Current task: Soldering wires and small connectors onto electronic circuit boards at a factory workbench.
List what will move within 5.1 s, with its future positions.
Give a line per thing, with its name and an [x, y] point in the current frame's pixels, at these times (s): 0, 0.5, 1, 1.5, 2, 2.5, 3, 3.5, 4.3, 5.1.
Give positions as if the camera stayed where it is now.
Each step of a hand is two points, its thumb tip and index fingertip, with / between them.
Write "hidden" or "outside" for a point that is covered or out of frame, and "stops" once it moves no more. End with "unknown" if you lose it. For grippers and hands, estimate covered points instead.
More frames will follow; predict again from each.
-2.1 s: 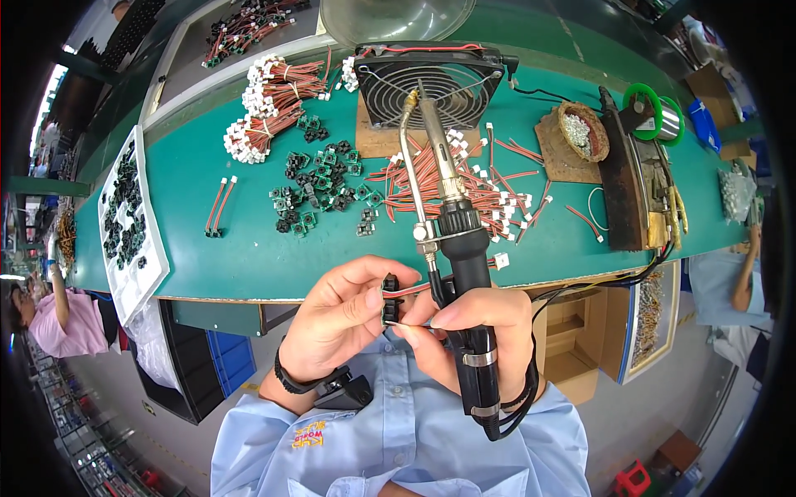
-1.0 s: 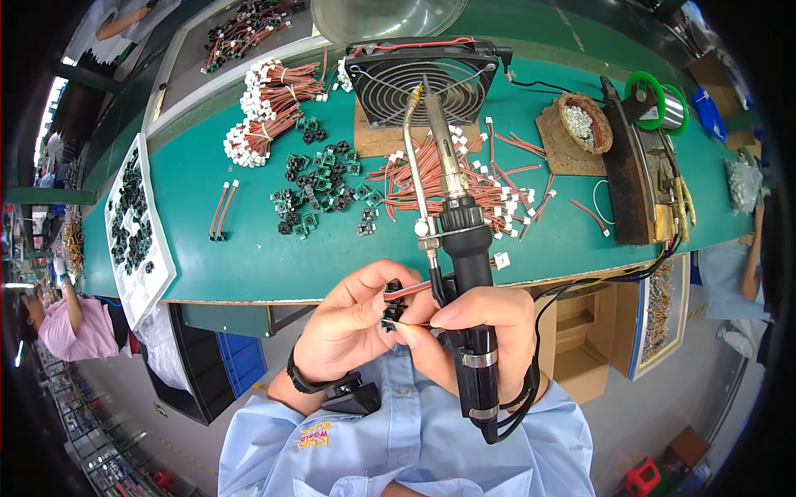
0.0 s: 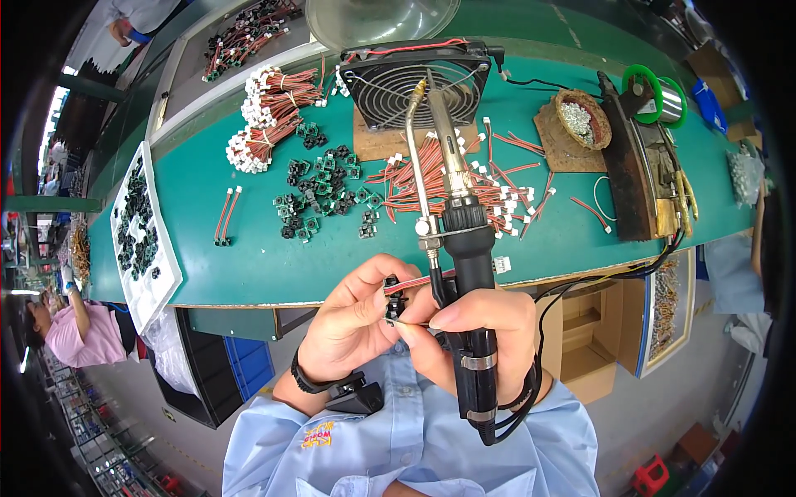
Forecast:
black soldering iron with solder feed tube: [468, 239] [465, 237] [466, 237] [530, 232] [462, 237] [457, 273] [691, 286] [592, 111] [585, 131] [585, 131]
small green circuit board with red lead: [393, 299] [391, 300] [394, 299] [351, 249] [321, 231] stops
red and black wire with white connector: [424, 324] [423, 322] [426, 321] [411, 307] [399, 295] [398, 293] [396, 290] [391, 283] hidden [455, 339]
red-handled wire cutters: hidden hidden hidden hidden [689, 219] [689, 219] [689, 219] [689, 219] hidden [519, 341]
left hand: [371, 293]/[403, 277] [365, 292]/[407, 274] [367, 293]/[408, 275] [341, 249]/[344, 234] [405, 315]/[411, 291] [412, 274]/[419, 272] [393, 274]/[395, 276] [384, 287]/[385, 286] [423, 273]/[436, 251] [446, 336]/[448, 339]
right hand: [406, 330]/[445, 309] [405, 326]/[449, 303] [405, 326]/[449, 303] [454, 304]/[517, 275] [422, 297]/[476, 281] [439, 319]/[450, 315] [685, 288]/[703, 268] [613, 118]/[589, 101] [667, 215]/[677, 201] [498, 362]/[497, 316]

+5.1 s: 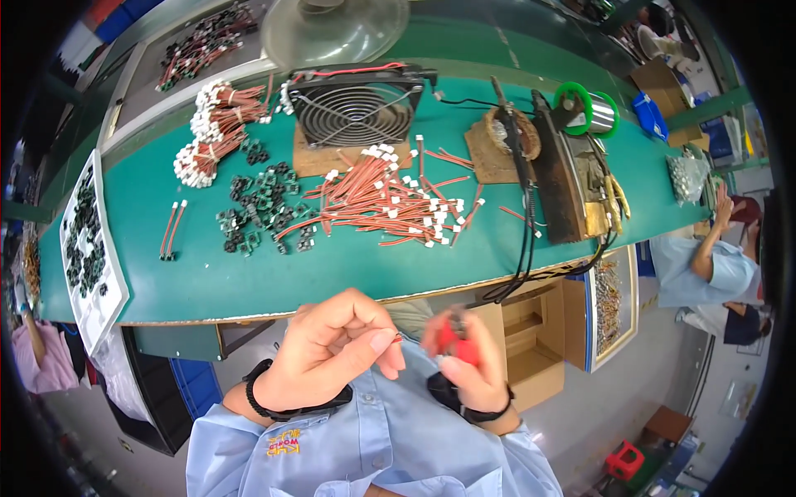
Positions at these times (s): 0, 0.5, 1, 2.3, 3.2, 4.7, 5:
red and black wire with white connector: [394, 338] [361, 352] [363, 354] stops
red-handled wire cutters: [459, 342] [401, 355] [405, 360] [403, 361] stops
left hand: [386, 335]/[388, 339] [351, 351]/[351, 348] [355, 351]/[353, 351] [363, 349]/[353, 342] stops
right hand: [440, 361]/[435, 318] [382, 380]/[368, 335] [385, 384]/[375, 345] stops

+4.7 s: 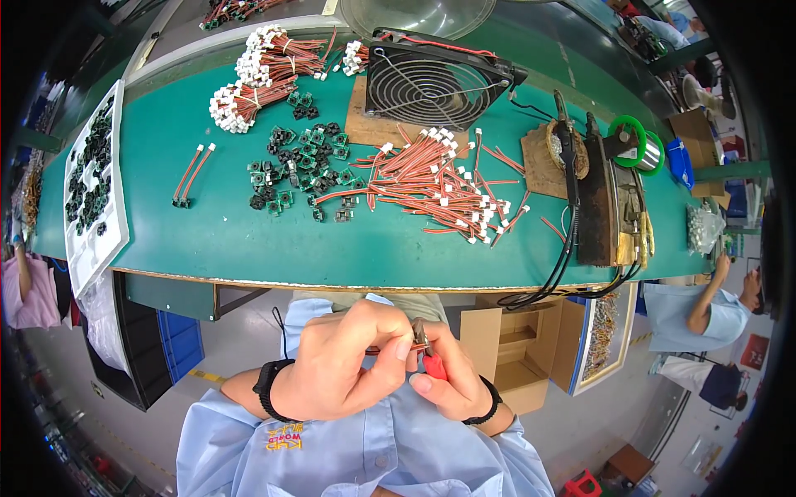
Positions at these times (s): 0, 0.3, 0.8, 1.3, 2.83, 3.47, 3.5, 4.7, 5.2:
small green circuit board with red lead: [310, 207] [310, 207] [310, 207] [310, 207] [310, 207] [304, 219] [308, 221] [382, 310] [381, 308]
red and black wire with white connector: [405, 349] [406, 349] [402, 347] hidden [440, 288] [431, 292] [432, 293] [410, 338] [409, 337]
red-handled wire cutters: [429, 355] [429, 355] [427, 355] [626, 313] [638, 270] stops
left hand: [405, 343]/[397, 334] [405, 342]/[397, 334] [400, 339]/[391, 333] [385, 329]/[391, 318] [248, 240]/[246, 226] [313, 229]/[301, 204] [314, 231]/[301, 205] [352, 302]/[389, 282] [353, 301]/[388, 283]
right hand: [409, 380]/[402, 335] [408, 382]/[401, 337] [405, 373]/[407, 333] [627, 316]/[642, 290] [441, 298]/[440, 286] [428, 300]/[433, 293] [428, 300]/[434, 293] [387, 338]/[402, 330] [384, 340]/[398, 325]

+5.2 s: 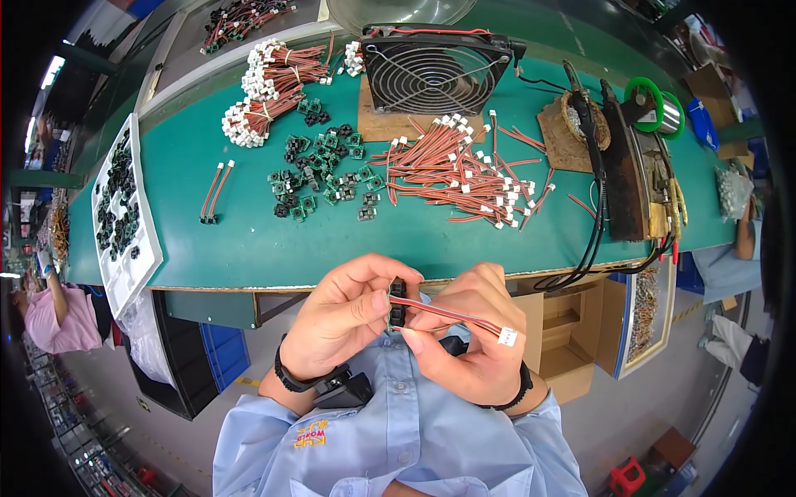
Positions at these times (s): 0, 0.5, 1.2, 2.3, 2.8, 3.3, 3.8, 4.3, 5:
black soldering iron with solder feed tube: [588, 127] [588, 127] [588, 127] [588, 127] [588, 127] [590, 145] [618, 173] [604, 229] [545, 307]
small green circuit board with red lead: [397, 303] [395, 305] [394, 308] [403, 310] [386, 293] [347, 275] [334, 257] [341, 278] [331, 231]
red and black wire with white connector: [435, 331] [435, 332] [432, 334] [446, 328] [439, 296] [405, 267] [387, 249] [393, 263] [375, 217]
left hand: [376, 298]/[411, 277] [373, 299]/[402, 271] [374, 304]/[401, 278] [389, 309]/[406, 282] [375, 294]/[379, 279] [341, 269]/[343, 264] [335, 254]/[337, 252] [337, 263]/[347, 258] [327, 224]/[327, 229]
right hand: [411, 334]/[422, 318] [413, 335]/[423, 325] [414, 341]/[425, 325] [429, 334]/[436, 321] [448, 301]/[466, 252] [616, 188]/[598, 169] [614, 211]/[626, 185] [604, 233]/[610, 224] [522, 354]/[554, 306]

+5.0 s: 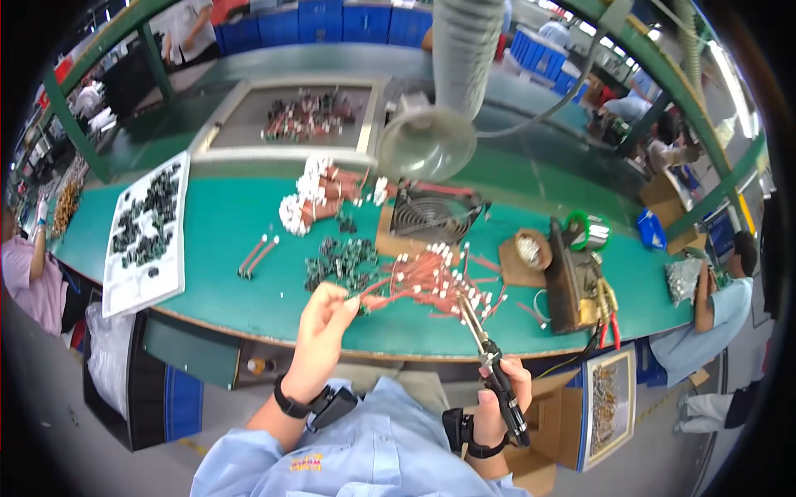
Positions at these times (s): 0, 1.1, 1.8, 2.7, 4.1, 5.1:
black soldering iron with solder feed tube: [491, 357] [435, 370] [437, 373] [486, 361] [456, 332] [453, 327]
small green circuit board with red lead: [358, 302] [376, 308] [379, 311] [378, 310] [251, 267] [251, 267]
red and black wire with white connector: [387, 299] [407, 305] [408, 306] [407, 308] [268, 247] [268, 247]
red and black wire with white connector: hidden hidden hidden hidden [423, 339] [423, 366]
left hand: [356, 298]/[353, 302] [375, 309]/[367, 312] [376, 312]/[366, 315] [374, 311]/[367, 312] [408, 350]/[410, 337] [409, 369]/[410, 361]
right hand: [478, 394]/[499, 363] [431, 408]/[446, 381] [430, 413]/[445, 387] [475, 391]/[491, 368] [436, 355]/[442, 352] [419, 371]/[440, 356]

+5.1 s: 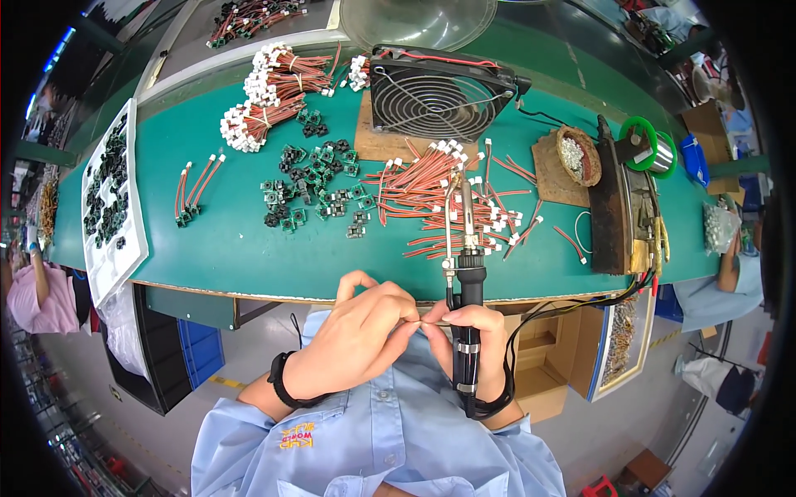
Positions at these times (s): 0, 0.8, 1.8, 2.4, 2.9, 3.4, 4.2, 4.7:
black soldering iron with solder feed tube: [470, 276] [503, 269] [483, 261] stops
red and black wire with white connector: [427, 323] [478, 309] [439, 322] [429, 339] [430, 342] [432, 342] [435, 340] [438, 338]
small green circuit board with black switches: hidden hidden [387, 316] [399, 336] stops
left hand: [408, 324]/[409, 320] [362, 249]/[363, 231] [377, 316]/[386, 286] [382, 332]/[406, 310] [385, 331]/[409, 308] stops
right hand: [422, 326]/[450, 314] [459, 310]/[486, 306] [431, 325]/[479, 294] [411, 346]/[463, 322] [408, 338]/[453, 328] [410, 338]/[455, 327] [414, 335]/[457, 327] [417, 336]/[461, 328]

